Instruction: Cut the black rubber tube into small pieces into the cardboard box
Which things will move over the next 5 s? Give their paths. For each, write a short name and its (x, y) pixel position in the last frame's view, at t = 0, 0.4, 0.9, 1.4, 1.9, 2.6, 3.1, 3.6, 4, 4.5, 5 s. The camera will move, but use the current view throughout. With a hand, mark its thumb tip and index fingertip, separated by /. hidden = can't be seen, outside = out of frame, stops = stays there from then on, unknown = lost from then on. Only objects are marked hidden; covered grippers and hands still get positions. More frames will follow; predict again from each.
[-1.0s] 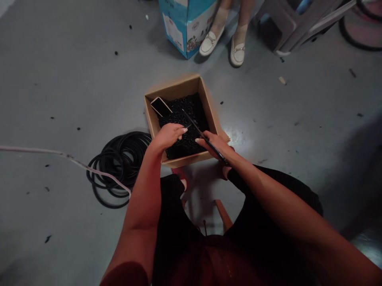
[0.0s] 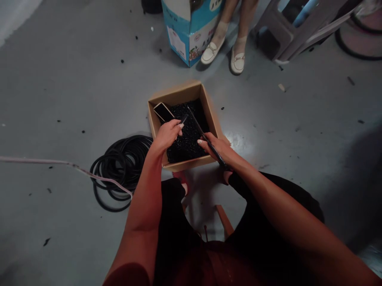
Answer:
large black scissors: (205, 138) (203, 140) (205, 141) (203, 143) (202, 146) (207, 139) (217, 126) (228, 120) (209, 132) (203, 138) (204, 139)
long black rubber tube: (183, 121) (187, 124) (191, 126) (190, 131) (189, 133) (191, 131) (204, 133) (204, 134) (182, 116) (184, 121) (189, 125)
left hand: (182, 126)/(185, 128) (185, 128)/(189, 125) (190, 131)/(192, 127) (190, 134)/(188, 141) (189, 137)/(187, 143) (189, 136)/(193, 140) (204, 145)/(205, 127) (205, 140)/(207, 135) (178, 124)/(182, 116) (181, 126)/(186, 121) (186, 130)/(192, 125)
right hand: (198, 142)/(201, 141) (195, 146)/(198, 141) (196, 145)/(200, 142) (197, 146)/(202, 148) (196, 149)/(201, 151) (199, 142)/(204, 144) (206, 134)/(210, 129) (213, 127)/(219, 122) (202, 132)/(203, 138) (194, 144)/(197, 137) (194, 144)/(198, 138)

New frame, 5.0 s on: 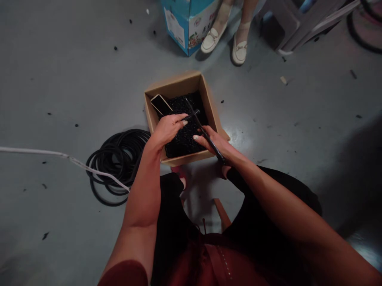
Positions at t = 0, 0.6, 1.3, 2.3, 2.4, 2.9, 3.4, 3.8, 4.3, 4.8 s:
long black rubber tube: (188, 118) (188, 119) (185, 123) (177, 112) (178, 112) (184, 117) (186, 118) (188, 119) (188, 121) (188, 123)
left hand: (185, 123)/(191, 118) (186, 124)/(192, 121) (184, 129)/(187, 129) (176, 121)/(179, 114) (177, 120)/(180, 113) (184, 124)/(189, 117) (185, 126)/(191, 118) (185, 127)/(191, 117) (185, 128)/(192, 119) (186, 129)/(193, 127)
right hand: (194, 137)/(197, 131) (196, 135)/(199, 138) (196, 140)/(200, 143) (199, 131)/(201, 138) (199, 131)/(200, 139) (195, 136)/(198, 131) (194, 138)/(197, 132) (194, 139)/(196, 133) (196, 136)/(199, 134) (196, 138)/(201, 139)

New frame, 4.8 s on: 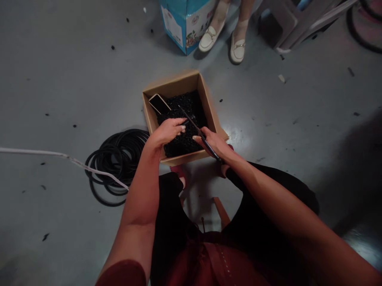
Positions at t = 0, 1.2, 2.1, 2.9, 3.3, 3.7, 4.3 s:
large black scissors: (201, 133) (200, 135) (227, 110) (201, 131) (200, 129) (201, 130) (202, 133)
long black rubber tube: (186, 122) (184, 127) (202, 125) (178, 109) (185, 114) (187, 117) (185, 120)
left hand: (183, 128)/(191, 126) (181, 133)/(186, 133) (201, 133)/(202, 124) (173, 115)/(179, 113) (180, 121)/(186, 115) (183, 123)/(189, 118) (183, 124)/(188, 123)
right hand: (194, 137)/(199, 138) (194, 138)/(199, 140) (213, 117)/(219, 110) (192, 135)/(194, 131) (191, 134)/(193, 129) (193, 132)/(194, 132) (193, 134)/(198, 138)

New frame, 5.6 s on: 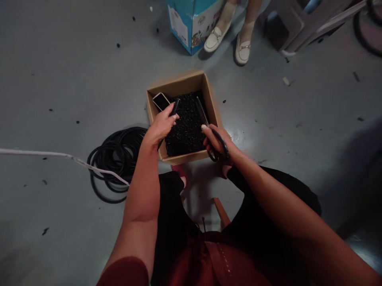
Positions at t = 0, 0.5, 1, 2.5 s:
large black scissors: (209, 130) (216, 124) (207, 128) (205, 132)
long black rubber tube: (175, 108) (178, 99) (188, 112) (189, 120)
left hand: (176, 118)/(180, 105) (178, 108)/(179, 99) (186, 119)/(189, 110) (189, 124)/(191, 130)
right hand: (202, 126)/(202, 136) (204, 123)/(206, 124) (197, 135)/(201, 128) (198, 135)/(202, 136)

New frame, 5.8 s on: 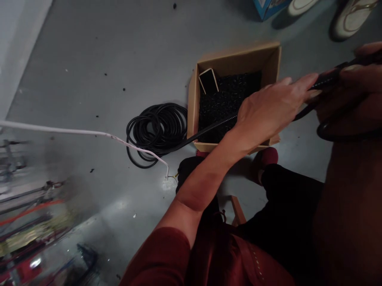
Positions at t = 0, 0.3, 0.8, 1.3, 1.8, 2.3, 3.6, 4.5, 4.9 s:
large black scissors: hidden (371, 72) (301, 94) (281, 103) (279, 104) (279, 104) (275, 114) (284, 105) (279, 107)
long black rubber tube: (316, 83) (308, 83) (263, 56) (262, 69) (263, 75) (264, 79) hidden (260, 68) (259, 74)
left hand: (313, 92)/(317, 82) (293, 94)/(303, 86) (257, 65)/(264, 58) (257, 76)/(265, 71) (256, 83)/(268, 76) (258, 87)/(267, 80) unknown

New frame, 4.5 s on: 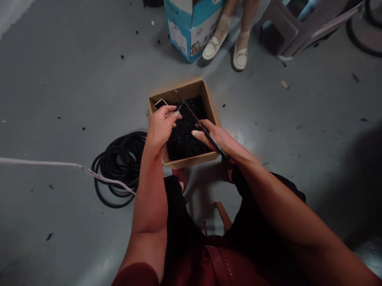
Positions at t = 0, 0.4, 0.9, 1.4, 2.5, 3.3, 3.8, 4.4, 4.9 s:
large black scissors: (202, 127) (201, 129) (201, 129) (200, 130) (199, 134) (219, 115) (234, 105) (205, 126) (202, 130)
long black rubber tube: (178, 107) (179, 111) (183, 115) (182, 114) (180, 119) (199, 125) (205, 124) (178, 107) (182, 111)
left hand: (178, 112)/(180, 109) (179, 115)/(182, 111) (184, 118)/(186, 115) (181, 118)/(184, 115) (181, 123)/(184, 123) (196, 132)/(203, 122) (206, 133)/(208, 125) (174, 114)/(179, 109) (180, 116)/(185, 112)
right hand: (193, 133)/(194, 127) (192, 138)/(195, 130) (192, 139)/(195, 132) (192, 134)/(197, 136) (193, 137)/(199, 139) (204, 122)/(208, 117) (216, 109)/(219, 104) (197, 129)/(199, 128) (193, 137)/(197, 130)

